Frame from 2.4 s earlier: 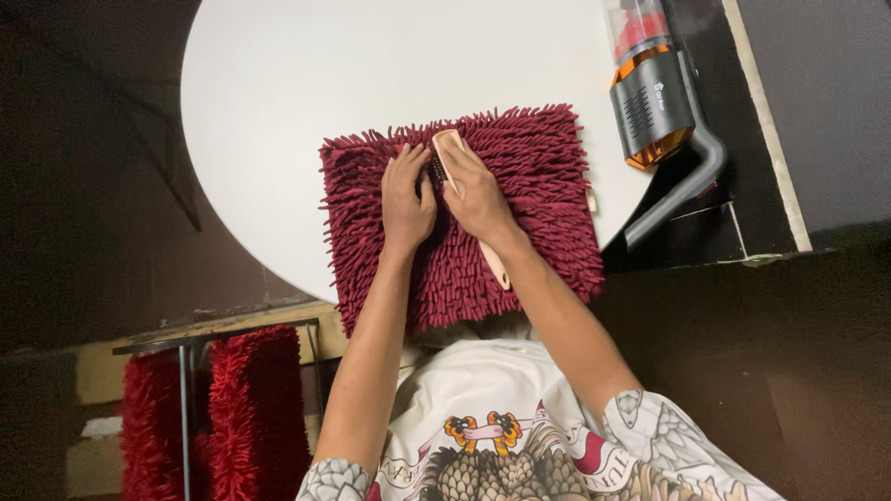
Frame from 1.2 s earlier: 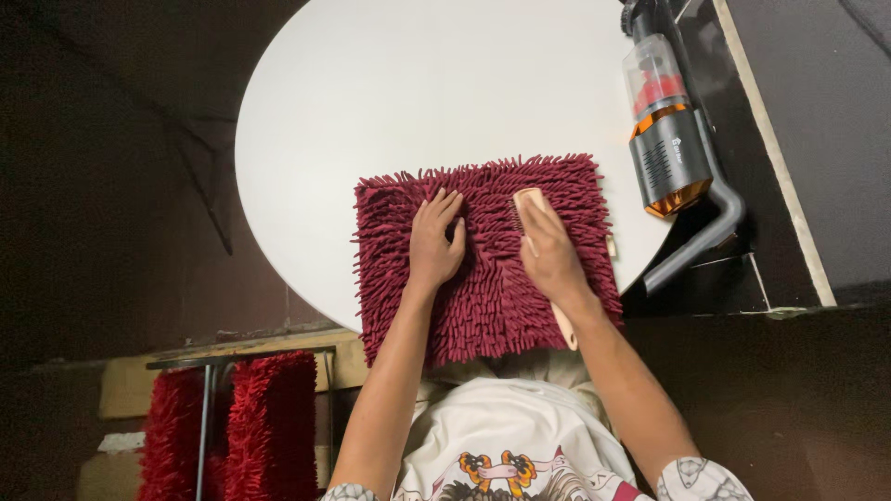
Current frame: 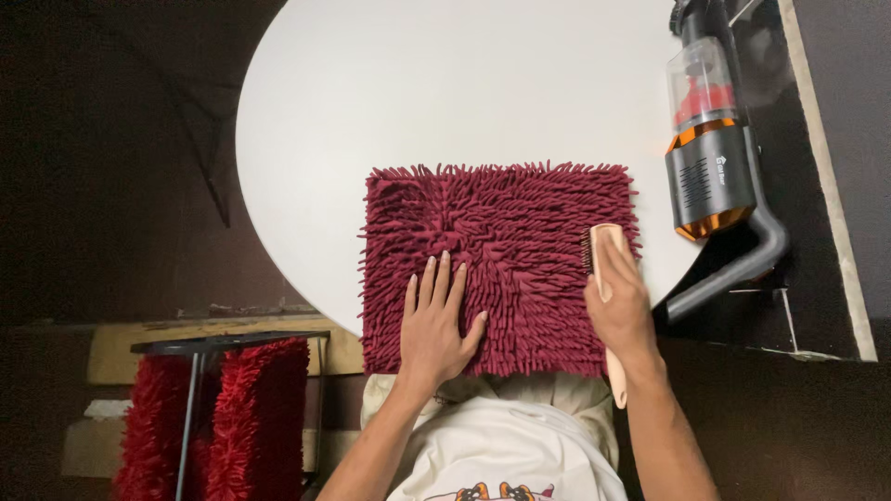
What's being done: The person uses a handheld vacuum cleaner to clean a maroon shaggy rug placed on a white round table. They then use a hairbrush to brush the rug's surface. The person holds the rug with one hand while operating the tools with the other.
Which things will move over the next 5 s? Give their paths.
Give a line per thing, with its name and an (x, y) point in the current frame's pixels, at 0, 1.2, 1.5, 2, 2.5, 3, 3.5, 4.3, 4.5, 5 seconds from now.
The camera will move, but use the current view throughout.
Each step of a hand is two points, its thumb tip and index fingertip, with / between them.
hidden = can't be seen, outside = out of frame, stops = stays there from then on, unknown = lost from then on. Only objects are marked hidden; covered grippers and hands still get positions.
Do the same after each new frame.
maroon shaggy rug: (501, 270) (504, 241) (500, 240) (513, 241) (506, 238) (513, 219) (520, 214) (514, 229) (518, 229) (507, 223)
cream hairbrush: (614, 310) (585, 292) (659, 287) (539, 315) (632, 316) (567, 321) (585, 325) (606, 332) (534, 336) (600, 323)
left hand: (482, 315)/(458, 263) (474, 270)/(467, 235) (513, 331)/(494, 265) (518, 333)/(498, 262) (517, 340)/(498, 263) (518, 313)/(499, 236) (520, 317)/(502, 238) (502, 303)/(492, 240) (484, 294)/(484, 237) (496, 291)/(492, 248)
right hand: (591, 282)/(599, 239) (566, 262)/(567, 221) (641, 254)/(652, 217) (517, 292)/(512, 250) (615, 286)/(620, 246) (546, 291)/(553, 251) (564, 302)/(566, 267) (587, 296)/(601, 263) (510, 309)/(508, 276) (577, 289)/(580, 261)

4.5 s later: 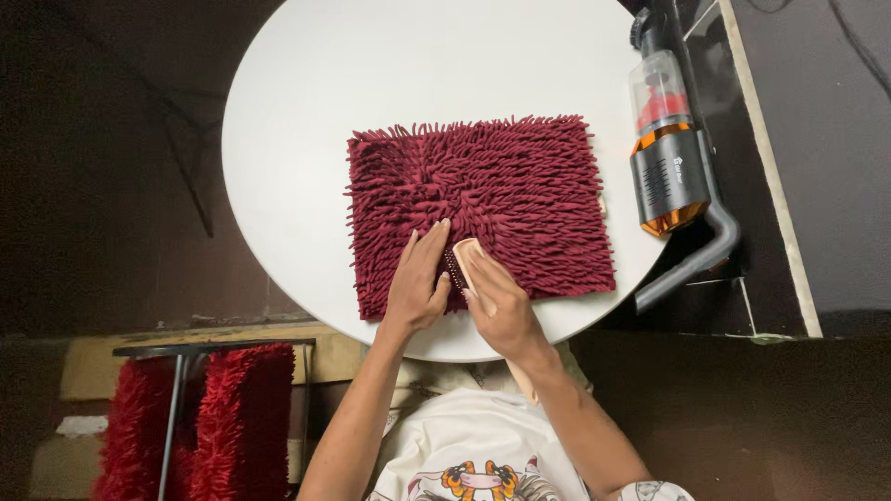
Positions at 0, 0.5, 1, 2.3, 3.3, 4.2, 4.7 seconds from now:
cream hairbrush: (496, 316) (559, 303) (630, 316) (604, 274) (484, 279) (589, 264) (496, 248)
left hand: (448, 278)/(445, 223) (459, 276)/(454, 234) (462, 279)/(457, 237) (461, 278)/(449, 228) (464, 303)/(451, 253) (461, 281)/(450, 242) (461, 244)/(443, 201)
right hand: (472, 291)/(469, 259) (536, 273)/(537, 244) (620, 278)/(633, 250) (588, 248)/(592, 218) (461, 261)/(449, 218) (574, 235)/(590, 196) (473, 229)/(463, 187)

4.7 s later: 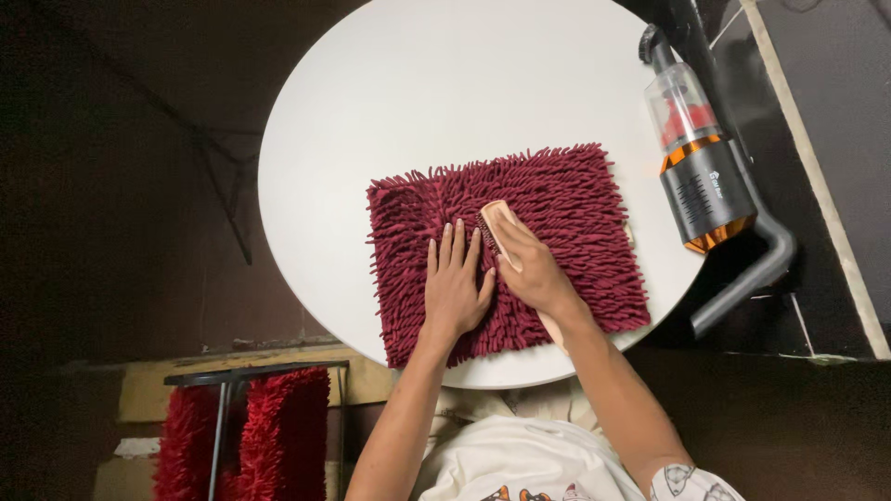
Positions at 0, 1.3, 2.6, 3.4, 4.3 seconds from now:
maroon shaggy rug: (505, 252) (500, 266) (503, 284) stops
cream hairbrush: (526, 274) (526, 267) (518, 254) (553, 225) (610, 234)
left hand: (491, 271)/(472, 228) (491, 305)/(479, 259) (467, 247)/(449, 213) stops
right hand: (503, 256)/(492, 215) (503, 248)/(495, 212) (494, 234)/(487, 199) (536, 199)/(542, 160) (591, 210)/(588, 173)

